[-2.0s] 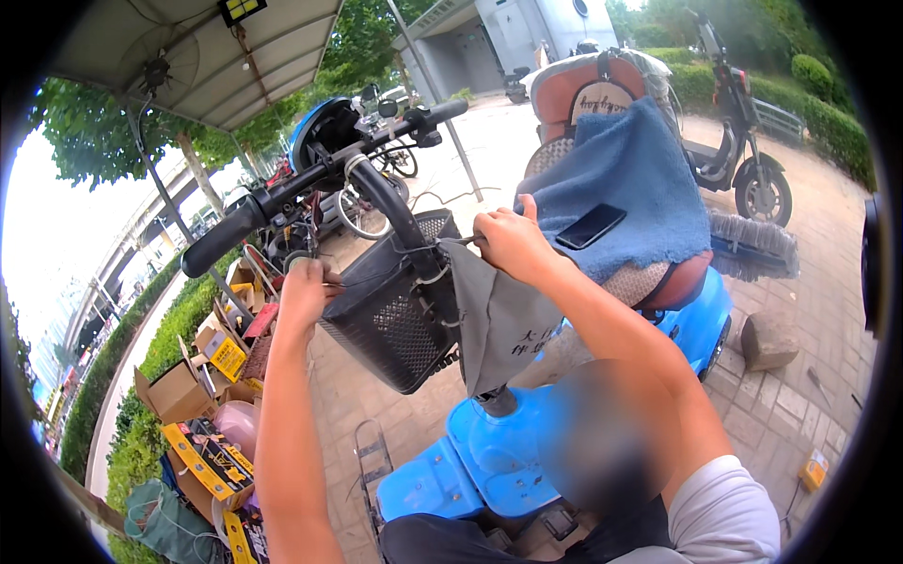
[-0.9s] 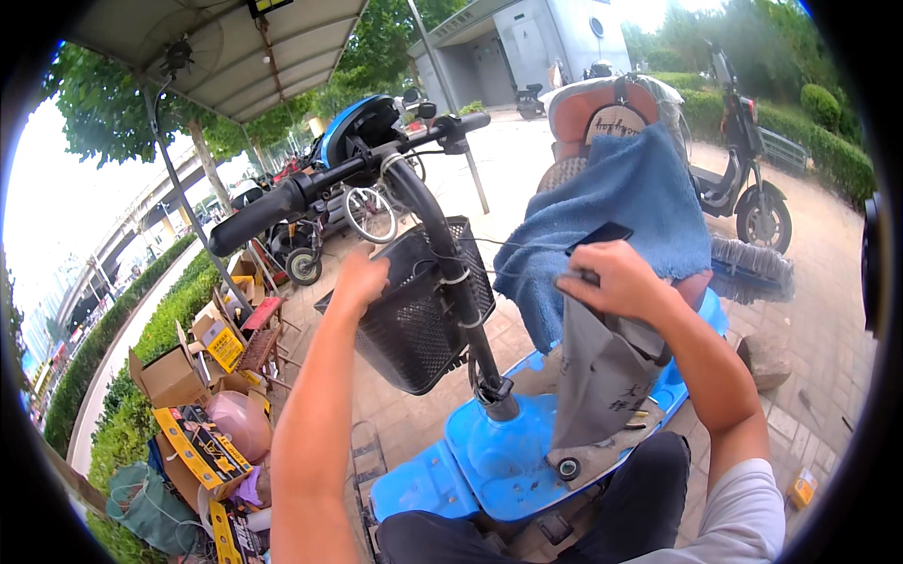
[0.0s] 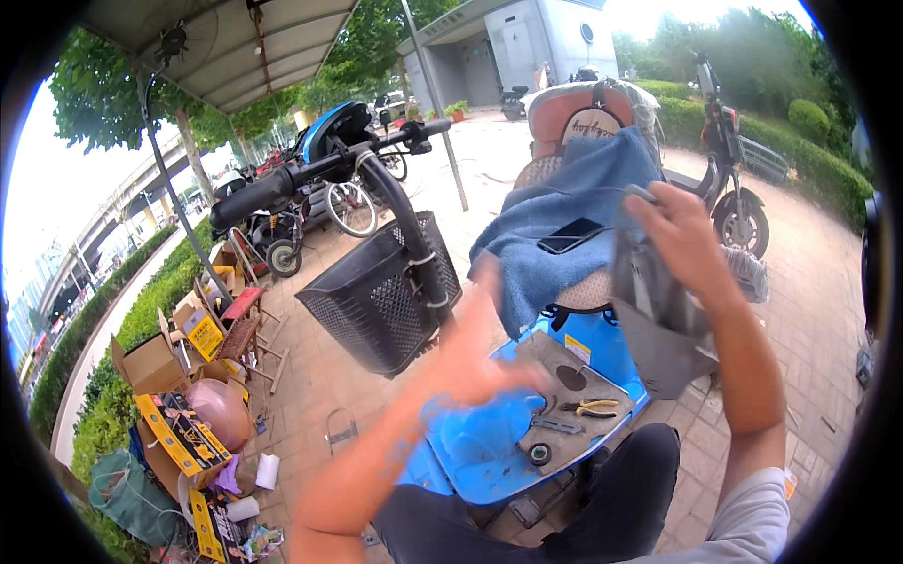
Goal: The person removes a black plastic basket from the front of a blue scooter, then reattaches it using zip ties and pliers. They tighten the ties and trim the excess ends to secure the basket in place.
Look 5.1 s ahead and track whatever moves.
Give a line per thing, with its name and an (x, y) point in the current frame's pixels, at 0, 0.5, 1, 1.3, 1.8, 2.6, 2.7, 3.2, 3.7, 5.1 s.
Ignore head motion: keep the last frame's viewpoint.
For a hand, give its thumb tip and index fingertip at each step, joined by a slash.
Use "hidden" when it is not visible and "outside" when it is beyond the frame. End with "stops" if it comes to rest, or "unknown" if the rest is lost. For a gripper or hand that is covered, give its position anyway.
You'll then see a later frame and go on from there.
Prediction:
grey cloth bag: (660, 303) (395, 402) (222, 339) (198, 255) hidden hidden hidden hidden hidden hidden
left hand: (534, 370)/(482, 269) (365, 406)/(318, 371) (210, 346)/(198, 331) (196, 270)/(187, 272) (383, 292)/(381, 297) (414, 320)/(413, 310) (422, 316)/(419, 304) (443, 319)/(439, 297) (445, 328)/(434, 300) unknown
right hand: (632, 203)/(644, 225) (399, 349)/(385, 363) (291, 311)/(291, 311) (426, 319)/(422, 317) (506, 330)/(508, 325) (493, 330)/(495, 327) (460, 302)/(466, 296) (441, 301)/(448, 290) (442, 301)/(445, 290) (604, 362)/(604, 363)

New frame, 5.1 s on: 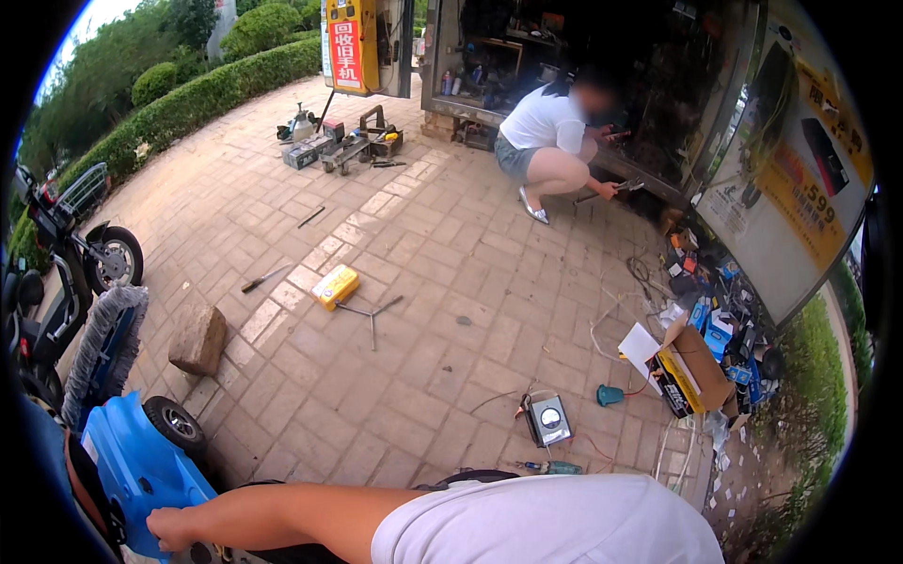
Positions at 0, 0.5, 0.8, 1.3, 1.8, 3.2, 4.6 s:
right hand: (167, 544)/(169, 543) outside outside outside outside (510, 346)/(525, 353) (445, 133)/(447, 137)

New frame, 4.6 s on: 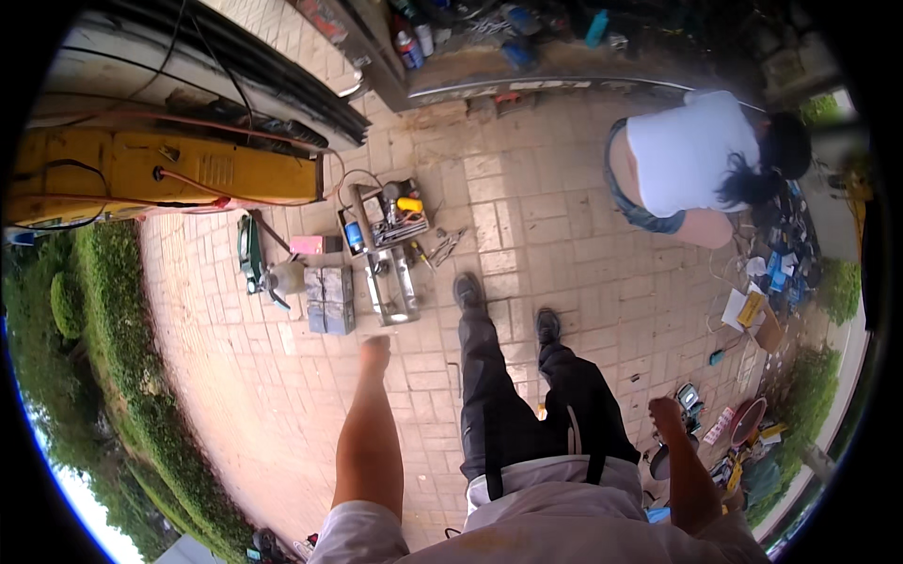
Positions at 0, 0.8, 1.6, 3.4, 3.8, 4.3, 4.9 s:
thin metal pick tool: hidden hidden (690, 450) (691, 469) (665, 496) (666, 508) (629, 508)
left hand: (384, 337)/(386, 343) (401, 279)/(402, 282) (693, 445)/(687, 440) (745, 300)/(737, 280) (735, 342)/(726, 328) (760, 394)/(756, 386) (759, 425)/(757, 418)
right hand: (648, 413)/(650, 415) (596, 439)/(592, 444) (687, 459)/(686, 451) (696, 466)/(688, 468) (670, 494)/(666, 491) (668, 507)/(666, 504) (629, 511)/(629, 506)

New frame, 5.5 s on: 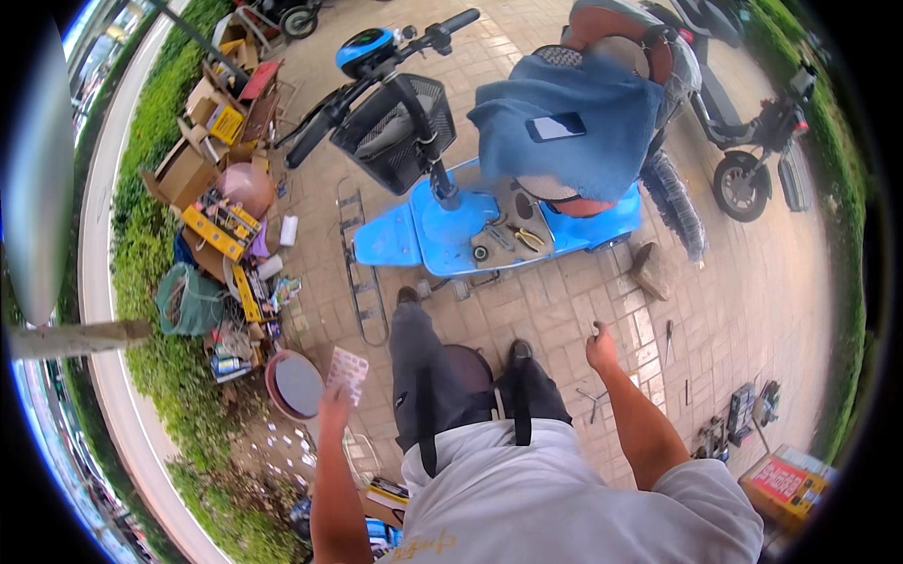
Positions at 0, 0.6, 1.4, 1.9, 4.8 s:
left hand: (345, 389)/(345, 385) (431, 255)/(432, 255) unknown
right hand: (593, 336)/(595, 322) (470, 280)/(480, 273) (492, 249)/(495, 246) (469, 234)/(474, 234) (522, 195)/(525, 195)

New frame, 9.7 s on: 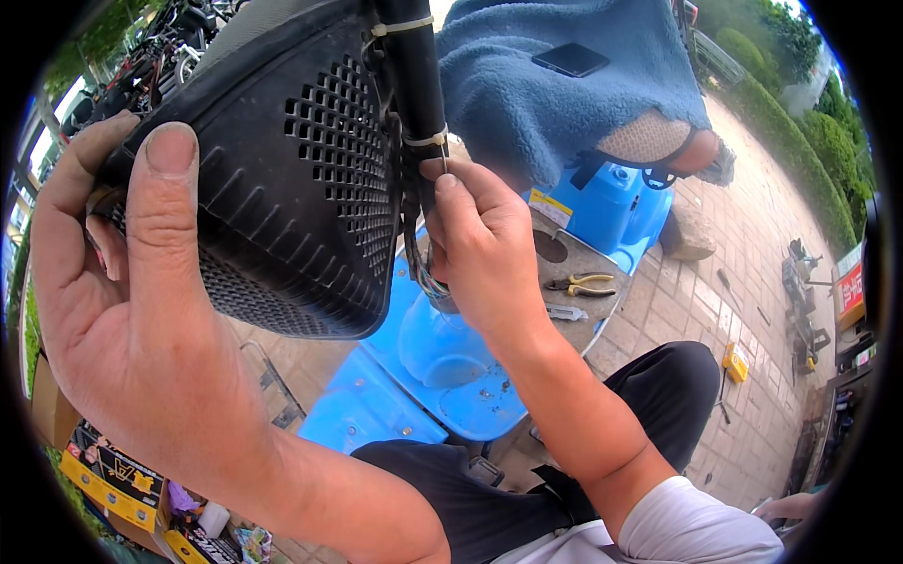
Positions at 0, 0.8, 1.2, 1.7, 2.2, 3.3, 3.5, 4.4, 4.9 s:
black plastic basket: (275, 183) (281, 178) (283, 174) (283, 189) (279, 184) (290, 143) stops
thin metal pick tool: (444, 164) (447, 154) (446, 151) (444, 151) (445, 147) (421, 157) (415, 159) (500, 168) hidden
left hand: (165, 139)/(139, 124) (179, 129)/(146, 112) (176, 136)/(146, 122) (180, 138)/(148, 133) (144, 161)/(112, 135) (408, 140)/(437, 100) (407, 150)/(444, 107) (423, 162)/(438, 166) (431, 156)/(422, 155)
right hand: (444, 177)/(418, 178) (458, 171)/(431, 187) (456, 159)/(435, 164) (442, 166)/(424, 170) (459, 164)/(438, 176) (433, 172)/(417, 152) (423, 172)/(409, 152) (509, 165)/(497, 162) (582, 292)/(577, 271)

